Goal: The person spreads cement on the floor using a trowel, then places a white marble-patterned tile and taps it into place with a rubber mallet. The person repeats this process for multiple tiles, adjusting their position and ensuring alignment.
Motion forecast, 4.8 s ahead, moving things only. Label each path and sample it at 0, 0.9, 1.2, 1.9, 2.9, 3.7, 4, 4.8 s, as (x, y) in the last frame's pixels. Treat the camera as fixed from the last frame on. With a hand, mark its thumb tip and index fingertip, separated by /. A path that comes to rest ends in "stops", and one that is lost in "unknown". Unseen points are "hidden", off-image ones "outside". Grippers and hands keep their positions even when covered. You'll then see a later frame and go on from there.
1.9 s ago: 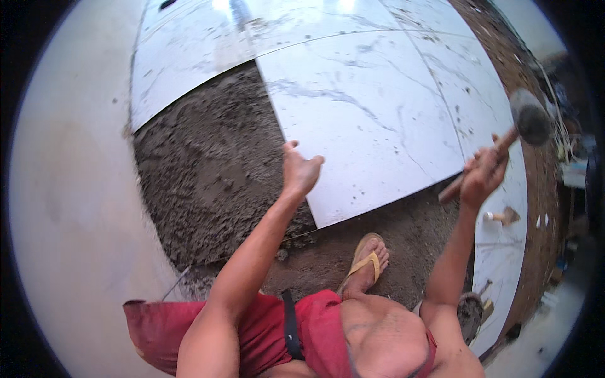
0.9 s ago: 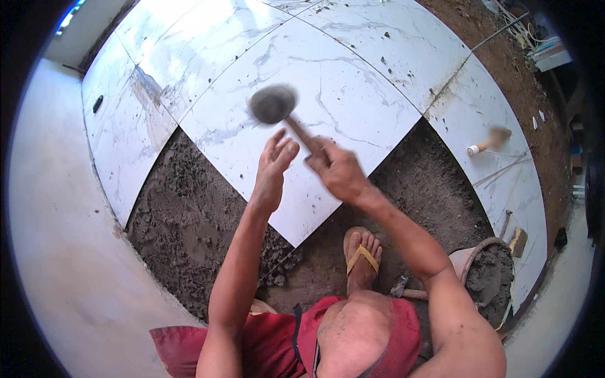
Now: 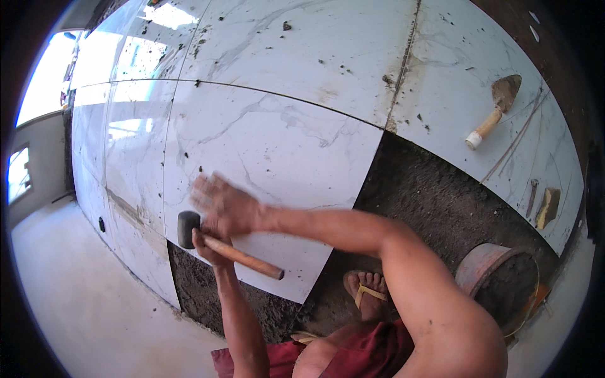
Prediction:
rubber mallet with wooden handle: (217, 246) (230, 247) (228, 240) (218, 232) (126, 134) (200, 207) stops
left hand: (192, 234)/(206, 225) (200, 236)/(212, 232) (207, 231)/(223, 233) (213, 217)/(225, 205) (188, 194)/(166, 204) (184, 197)/(168, 200) (187, 201)/(170, 202) (189, 199)/(171, 201)
right hand: (201, 226)/(193, 202) (170, 194)/(151, 175) (208, 136)/(196, 112) (219, 230)/(213, 209) (163, 130)/(161, 116) (126, 223)/(110, 212) (106, 233)/(92, 216) (159, 140)/(145, 132)

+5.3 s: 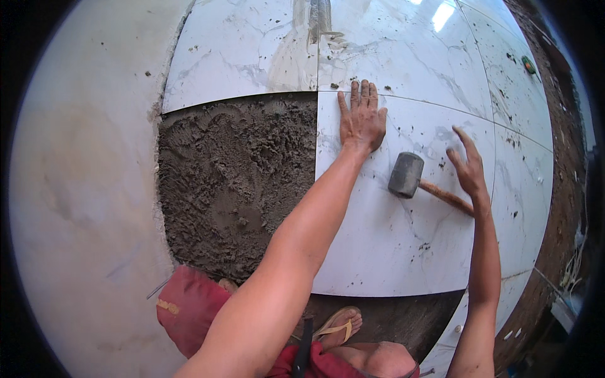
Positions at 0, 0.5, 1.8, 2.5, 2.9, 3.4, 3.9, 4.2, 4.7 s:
rubber mallet with wooden handle: (428, 187) (431, 190) (310, 305) (365, 276) (484, 254) (476, 268) (476, 268) (447, 290) (401, 273)
left hand: (384, 110)/(370, 85) (367, 124)/(356, 95) (303, 232)/(331, 182) (337, 207)/(353, 157) (365, 210)/(382, 156) (366, 213)/(384, 158) (372, 199)/(382, 149) (341, 112)/(334, 84) (365, 172)/(363, 134)
right hand: (448, 153)/(454, 130) (423, 234)/(428, 234) (300, 310)/(302, 308) (360, 297)/(361, 285) (468, 252)/(470, 248) (463, 270)/(463, 265) (462, 270)/(458, 265) (427, 297)/(426, 293) (379, 235)/(382, 228)

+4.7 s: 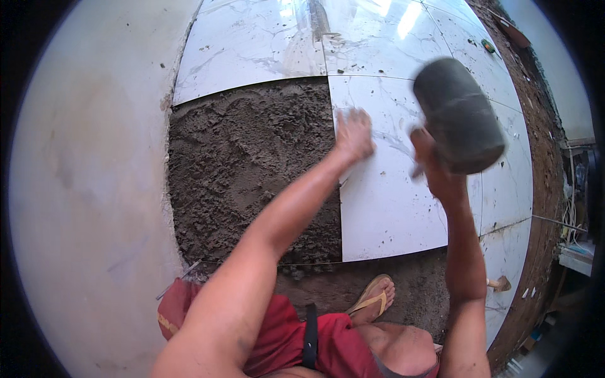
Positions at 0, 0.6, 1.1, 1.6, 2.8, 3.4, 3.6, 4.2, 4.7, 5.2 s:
rubber mallet with wooden handle: (448, 134) (276, 80) (265, 85) (252, 87) (435, 291) (436, 294) (436, 294) (430, 286) (325, 280) (328, 274)
left hand: (370, 144)/(363, 112) (390, 172)/(385, 138) (389, 174)/(388, 141) (389, 172)/(386, 143) (316, 129)/(322, 97) (341, 155)/(348, 116) (335, 155)/(344, 115) (329, 202)/(360, 176) (328, 210)/(354, 184) (327, 210)/(353, 184)
right hand: (415, 144)/(414, 141) (261, 84)/(267, 73) (255, 91)/(253, 81) (246, 103)/(239, 87) (435, 282)/(445, 278) (464, 214)/(478, 218) (465, 234)/(475, 236) (428, 280)/(431, 282) (313, 283)/(319, 277) (323, 279)/(326, 273)

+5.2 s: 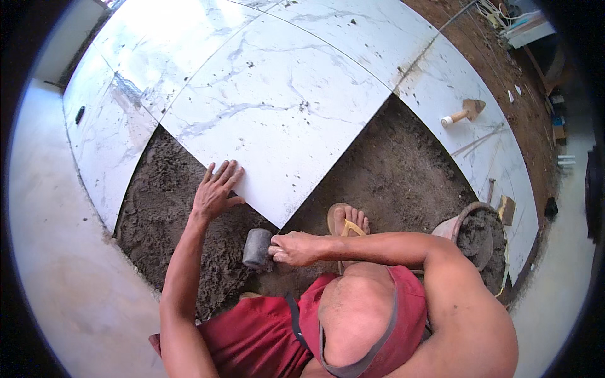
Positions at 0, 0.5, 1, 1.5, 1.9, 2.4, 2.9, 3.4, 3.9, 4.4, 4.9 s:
rubber mallet with wooden handle: (274, 250) (240, 119) (298, 57) (336, 71) (409, 167) (402, 178) stops
left hand: (243, 204)/(241, 168) (211, 154)/(186, 136) (217, 153)/(189, 138) (212, 155)/(187, 142) (237, 106)/(229, 79) (264, 78)/(242, 66) (267, 74)/(243, 61) (239, 67)/(218, 61) (210, 110)/(191, 106) (313, 135)/(298, 107) (201, 179)/(204, 168)
right hand: (275, 257)/(279, 250) (264, 143)/(269, 128) (305, 54)/(290, 63) (331, 79)/(328, 85) (401, 179)/(416, 172) (346, 36)/(356, 24) (352, 25)/(360, 14) (352, 26)/(360, 15) (341, 27)/(341, 18) (342, 70)/(341, 52) (363, 106)/(374, 86)

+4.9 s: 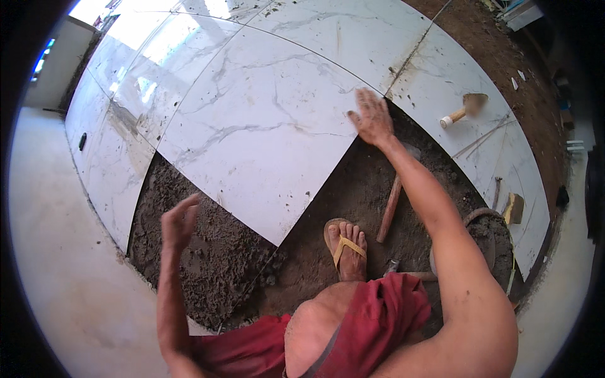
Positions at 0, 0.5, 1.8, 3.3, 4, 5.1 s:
left hand: (195, 208)/(196, 197) (187, 268)/(186, 259) (265, 329)/(242, 317) (263, 166)/(252, 132) (235, 139)/(221, 117) outside
right hand: (349, 113)/(360, 90) (344, 137)/(349, 114) (224, 156)/(216, 135) (362, 251)/(371, 227) (342, 368)/(348, 362) unknown

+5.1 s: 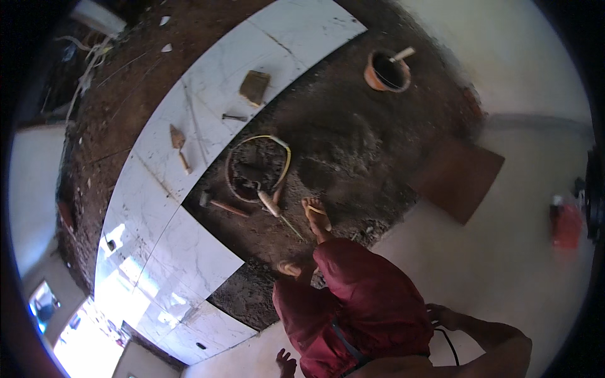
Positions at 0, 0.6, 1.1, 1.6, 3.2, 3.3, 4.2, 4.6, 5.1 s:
white marble-patterned tile with brown back: (458, 177) (458, 177) (458, 181) (452, 170) (198, 321) (198, 325) (269, 293) (264, 279) (239, 279)
left hand: (290, 356)/(283, 348) (269, 337)/(263, 326) (322, 325)/(312, 309) (378, 283)/(367, 281) (301, 372)/(284, 342) outside/(280, 354) (297, 352)/(295, 346) (302, 321)/(308, 317) (273, 316)/(274, 313)
right hand: (427, 323)/(426, 321) (418, 330)/(416, 331) (473, 201)/(475, 203) (464, 178)/(464, 183) (285, 347)/(232, 294) (232, 309)/(216, 241) (219, 282)/(222, 258) (204, 299)/(201, 275) (204, 274)/(200, 264)

